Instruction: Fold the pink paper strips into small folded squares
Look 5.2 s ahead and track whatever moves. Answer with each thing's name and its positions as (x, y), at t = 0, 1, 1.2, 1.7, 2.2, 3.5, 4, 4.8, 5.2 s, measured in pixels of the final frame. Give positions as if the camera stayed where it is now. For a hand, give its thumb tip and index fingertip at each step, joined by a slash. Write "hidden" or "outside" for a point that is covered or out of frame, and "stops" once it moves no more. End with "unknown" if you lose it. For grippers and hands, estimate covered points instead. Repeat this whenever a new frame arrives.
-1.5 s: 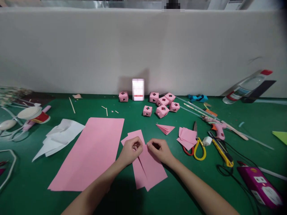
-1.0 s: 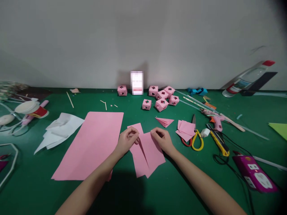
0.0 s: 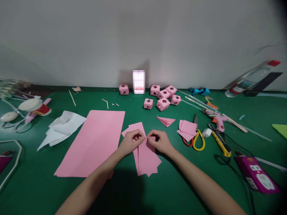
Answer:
pink paper strip: (147, 155) (137, 154) (138, 153) (140, 154) (155, 156) (141, 152) (148, 156) (149, 145) (138, 146)
left hand: (144, 138)/(143, 139) (143, 134)/(139, 138) (141, 132)/(137, 137) (144, 135)/(142, 138) (141, 140)/(143, 142) (139, 134)/(136, 137) (141, 139)/(141, 142) (143, 142)/(145, 126) (143, 136)/(142, 124)
right hand: (150, 139)/(148, 140) (150, 139)/(150, 141) (151, 138)/(152, 140) (149, 136)/(149, 139) (149, 137)/(148, 139) (152, 132)/(151, 132) (148, 138)/(147, 139) (154, 128)/(153, 129) (148, 135)/(147, 129)

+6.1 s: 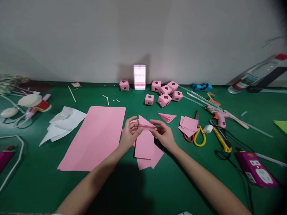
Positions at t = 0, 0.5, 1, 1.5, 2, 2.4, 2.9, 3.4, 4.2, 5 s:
pink paper strip: (145, 140) (144, 140) (142, 141) (143, 135) (145, 135) (145, 136) (146, 136) (147, 140) (145, 138) (154, 135)
left hand: (142, 127)/(136, 118) (145, 131)/(141, 120) (141, 129)/(137, 118) (143, 130)/(141, 124) (146, 133)/(144, 128) (146, 135)/(144, 128) (146, 134)/(145, 129) (146, 133)/(146, 134) (142, 130)/(142, 132) (138, 130)/(137, 131)
right hand: (151, 130)/(150, 122) (148, 131)/(148, 123) (151, 130)/(147, 127) (154, 130)/(147, 128) (149, 131)/(148, 128) (148, 130)/(148, 129) (149, 130)/(149, 131) (149, 132)/(148, 133) (150, 129)/(150, 131) (156, 126)/(157, 130)

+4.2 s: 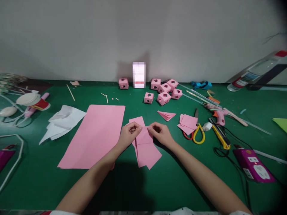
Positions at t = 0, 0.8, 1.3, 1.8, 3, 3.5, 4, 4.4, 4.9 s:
pink paper strip: (144, 136) (153, 133) (144, 128) (141, 131) (152, 127) stops
left hand: (142, 128)/(141, 130) (138, 128)/(137, 130) (143, 130)/(142, 118) (139, 126)/(140, 129) (134, 125)/(138, 123) (140, 129)/(144, 125) (141, 130)/(145, 122) stops
right hand: (149, 127)/(149, 130) (156, 124)/(157, 128) (151, 126)/(150, 122) (141, 140)/(142, 125) unknown

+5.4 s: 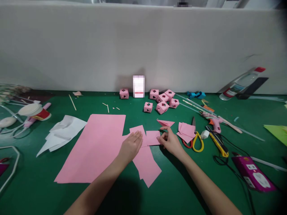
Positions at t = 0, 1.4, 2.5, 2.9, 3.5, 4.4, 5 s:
pink paper strip: (153, 138) (153, 136) (151, 138) (152, 139) (150, 142) (155, 145) (167, 130)
left hand: (141, 140)/(144, 135) (143, 142)/(145, 135) (142, 143)/(144, 132) (144, 146)/(153, 137) (145, 144)/(147, 140) (146, 144)/(145, 147) (145, 145)/(146, 147)
right hand: (157, 136)/(160, 130) (160, 138)/(161, 131) (154, 142)/(155, 140) (154, 144)/(154, 140) (153, 143)/(152, 144) (162, 138)/(162, 139) (174, 127)/(177, 126)

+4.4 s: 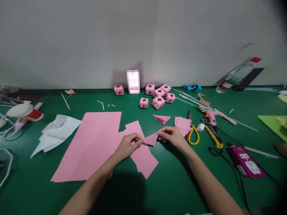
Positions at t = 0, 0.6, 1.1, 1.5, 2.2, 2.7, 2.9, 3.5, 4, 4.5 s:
pink paper strip: (151, 140) (164, 125) (163, 124) (162, 124) (161, 121) stops
right hand: (158, 133)/(158, 134) (170, 121)/(173, 120) (171, 127)/(170, 125) (165, 127)/(163, 126) (163, 127)/(160, 122) (165, 123)/(164, 123) (166, 124)/(165, 123) (162, 123)/(166, 119) (158, 118)/(168, 113) (159, 119)/(166, 113)

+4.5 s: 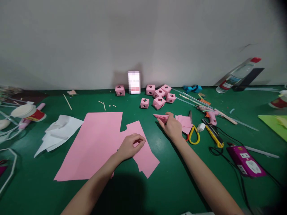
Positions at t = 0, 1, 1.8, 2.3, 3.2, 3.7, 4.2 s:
pink paper strip: (126, 134) (126, 134) (140, 139) (141, 128) (145, 142) (135, 147) (134, 151)
left hand: (143, 142)/(146, 143) (138, 140)/(134, 124) (135, 136)/(136, 128) (132, 131)/(129, 125) (133, 131)/(133, 139) (132, 130)/(130, 138) (133, 132)/(133, 139)
right hand: (159, 119)/(166, 114) (148, 131)/(149, 127) (145, 134)/(145, 135) (151, 127)/(151, 127) (148, 132)/(145, 128) (139, 144)/(137, 142) (137, 149)/(141, 139)

